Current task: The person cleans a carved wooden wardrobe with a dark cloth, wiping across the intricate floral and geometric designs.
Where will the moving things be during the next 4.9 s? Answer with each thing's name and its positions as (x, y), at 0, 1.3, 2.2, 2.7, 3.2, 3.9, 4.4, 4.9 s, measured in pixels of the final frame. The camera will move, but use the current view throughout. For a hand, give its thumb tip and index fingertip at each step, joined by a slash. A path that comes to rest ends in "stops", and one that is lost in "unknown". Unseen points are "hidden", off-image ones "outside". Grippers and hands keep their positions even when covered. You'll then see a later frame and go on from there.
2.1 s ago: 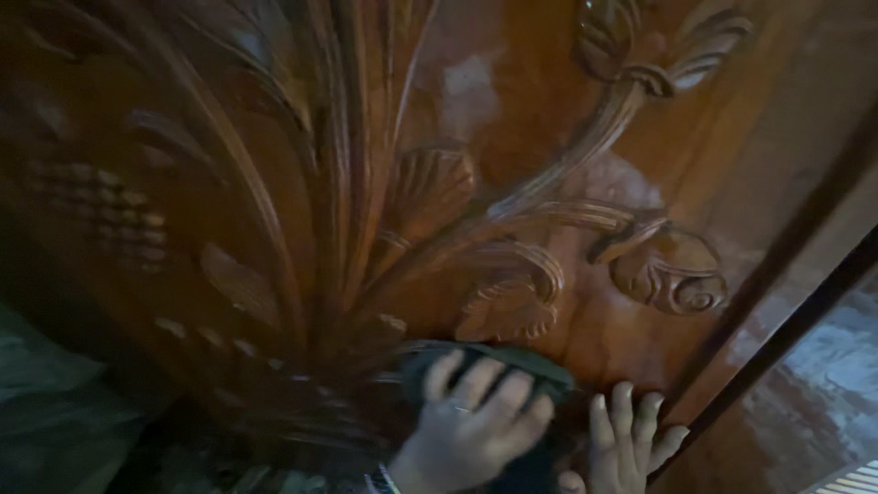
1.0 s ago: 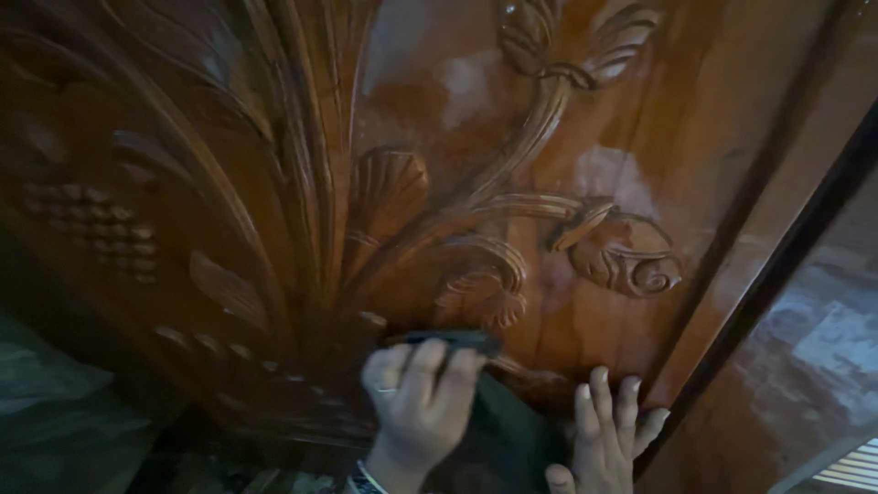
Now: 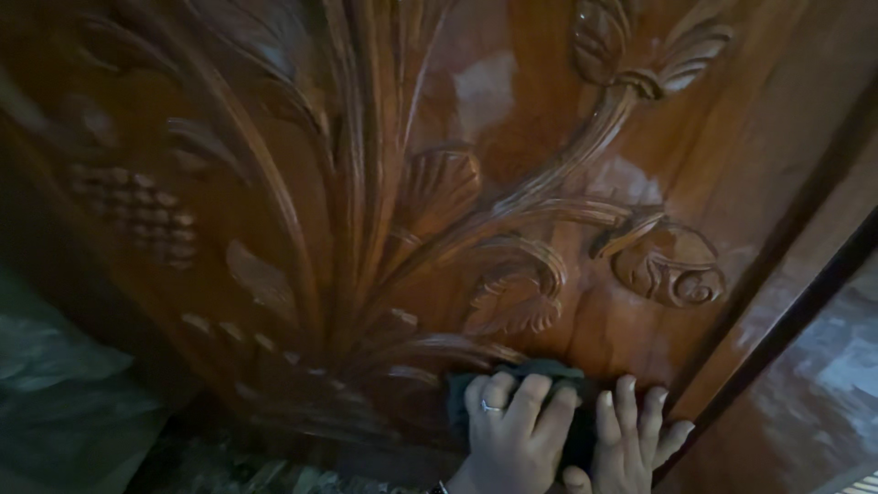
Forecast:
dark green cloth: (528, 405) (487, 412) (446, 393) (472, 416) (426, 426) (416, 426) (422, 433) (405, 424)
left hand: (570, 405)/(573, 390) (474, 381)/(475, 378) (419, 355)/(411, 351) (491, 407)/(494, 394) (425, 413)/(426, 397) (391, 391)/(391, 386) (442, 418)/(438, 408) (388, 397)/(385, 390)
right hand: (579, 463)/(614, 395) (568, 460)/(580, 389) (559, 451)/(573, 385) (550, 447)/(571, 385) (480, 458)/(503, 397) (483, 468)/(513, 400) stops

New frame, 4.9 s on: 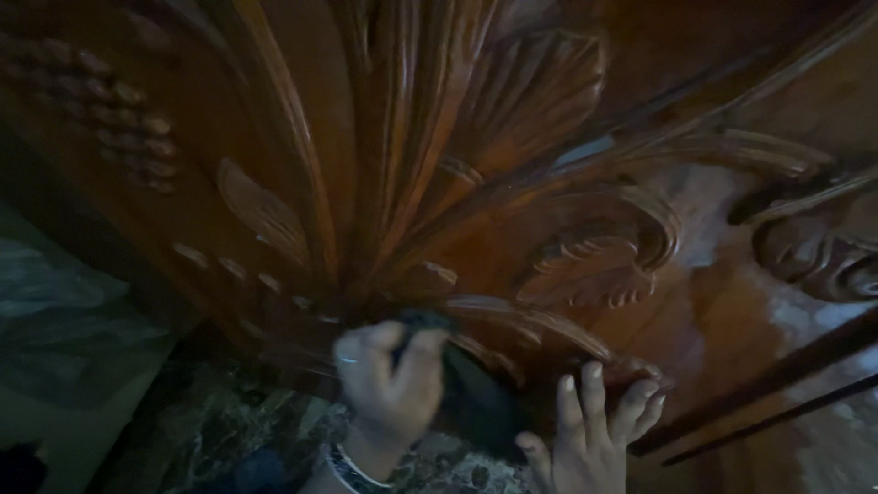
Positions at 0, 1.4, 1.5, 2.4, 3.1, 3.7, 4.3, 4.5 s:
dark green cloth: (460, 379) (600, 279) (678, 274) (582, 260) (691, 161) outside outside outside
left hand: (442, 345)/(440, 337) (706, 344)/(766, 283) outside outside outside outside outside outside
right hand: (527, 434)/(570, 372) (538, 420)/(586, 373) (537, 420)/(584, 373) (554, 266)/(651, 168) (556, 168)/(645, 50) (557, 17)/outside unknown

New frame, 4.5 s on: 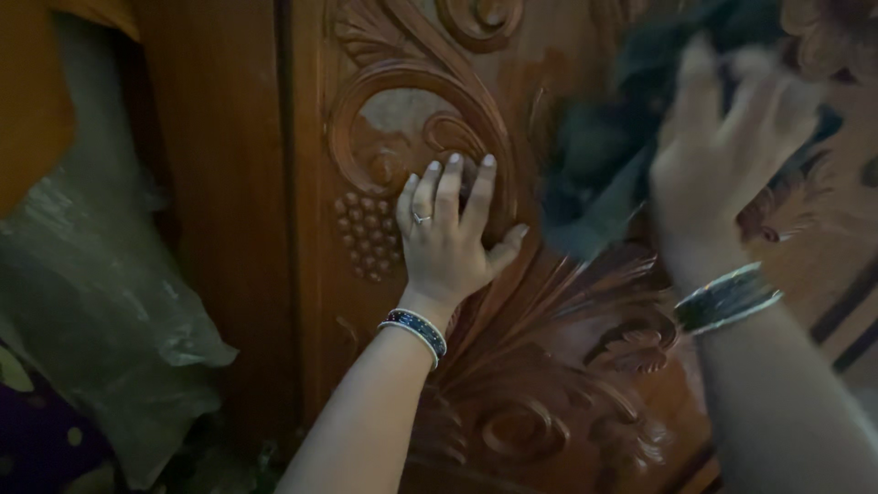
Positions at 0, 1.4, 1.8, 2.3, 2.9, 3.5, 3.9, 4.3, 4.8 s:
dark green cloth: (658, 117) (589, 15) (551, 89) (532, 100) (551, 100) (527, 289) (536, 252) (548, 207) (487, 30)
left hand: (521, 219)/(486, 159) (464, 181)/(454, 132) (455, 200)/(452, 156) (450, 203)/(446, 158) (445, 201)/(438, 154) (446, 209)/(442, 161) (445, 217)/(439, 180) (446, 208)/(442, 164) (445, 205)/(442, 161)
right hand: (711, 103)/(711, 59) (540, 60)/(511, 21) (498, 125)/(490, 96) (481, 123)/(479, 94) (496, 128)/(493, 101) (475, 334)/(461, 314) (444, 260)/(427, 235) (535, 243)/(522, 216) (458, 69)/(431, 39)

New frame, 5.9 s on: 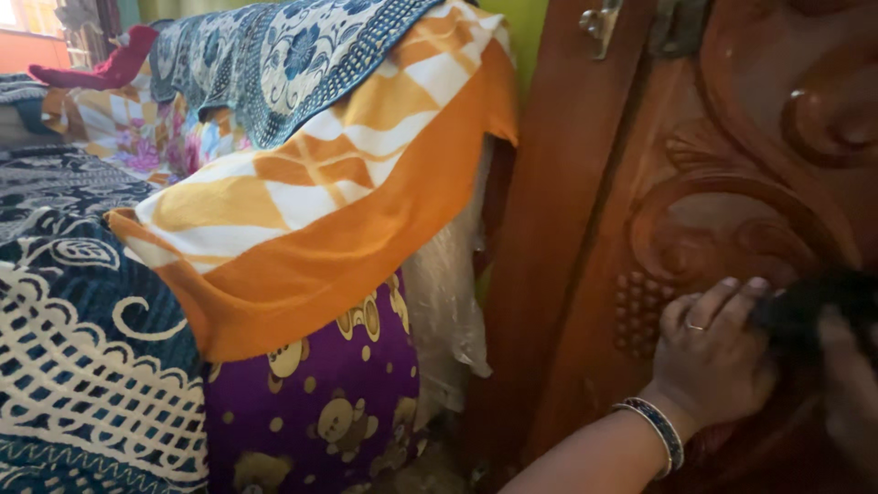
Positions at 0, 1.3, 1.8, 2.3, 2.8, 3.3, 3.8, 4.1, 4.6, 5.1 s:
left hand: (768, 349)/(767, 324) outside outside outside outside outside outside outside outside outside

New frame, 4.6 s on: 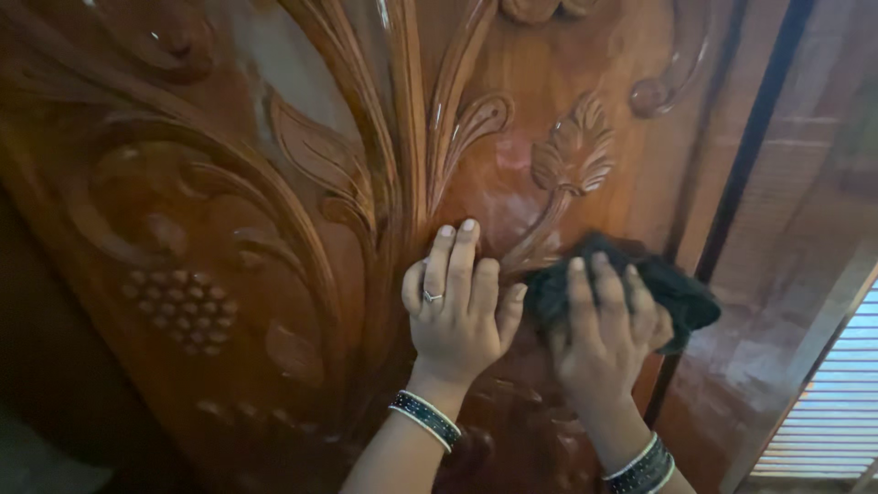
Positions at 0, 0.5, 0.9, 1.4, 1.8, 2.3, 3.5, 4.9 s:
dark green cloth: (617, 288) (572, 359) (577, 325) (602, 385) (506, 398) (570, 458) (603, 414) (624, 439)
left hand: (518, 281)/(488, 257) (512, 277)/(486, 260) (535, 314)/(487, 266) (544, 308)/(493, 270) (541, 302)/(492, 272) (532, 290)/(489, 261) stops
right hand: (566, 307)/(579, 265) (531, 369)/(540, 340) (518, 328)/(539, 307) (570, 397)/(585, 368) (430, 428)/(436, 395) (529, 473)/(550, 450) (576, 423)/(573, 398) (586, 447)/(587, 428)

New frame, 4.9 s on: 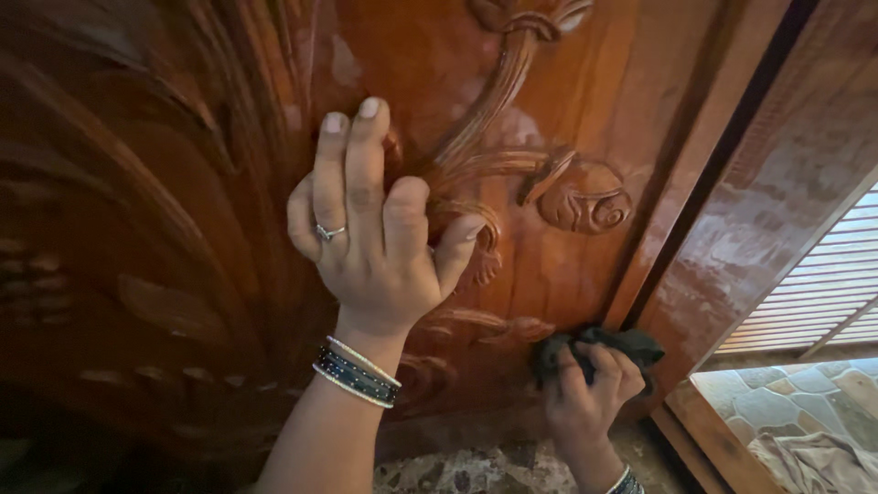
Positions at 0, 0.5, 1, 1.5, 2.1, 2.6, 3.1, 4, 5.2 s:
dark green cloth: (597, 357) (583, 359) (579, 363) (582, 392) (562, 402) (553, 396) (563, 391) (505, 401) (488, 424)
left hand: (472, 216)/(414, 189) (473, 218)/(415, 194) (471, 214)/(415, 183) (488, 299)/(448, 246) (493, 330)/(465, 289) (484, 387)/(475, 353) (480, 440)/(474, 411) (424, 430)/(405, 398) (390, 428)/(408, 396)
right hand: (557, 367)/(558, 349) (535, 378)/(544, 362) (547, 372)/(546, 359) (545, 395)/(547, 394) (524, 399)/(521, 395) (519, 403)/(513, 397) (528, 411)/(526, 403) (475, 425)/(471, 413) (458, 443)/(449, 434)

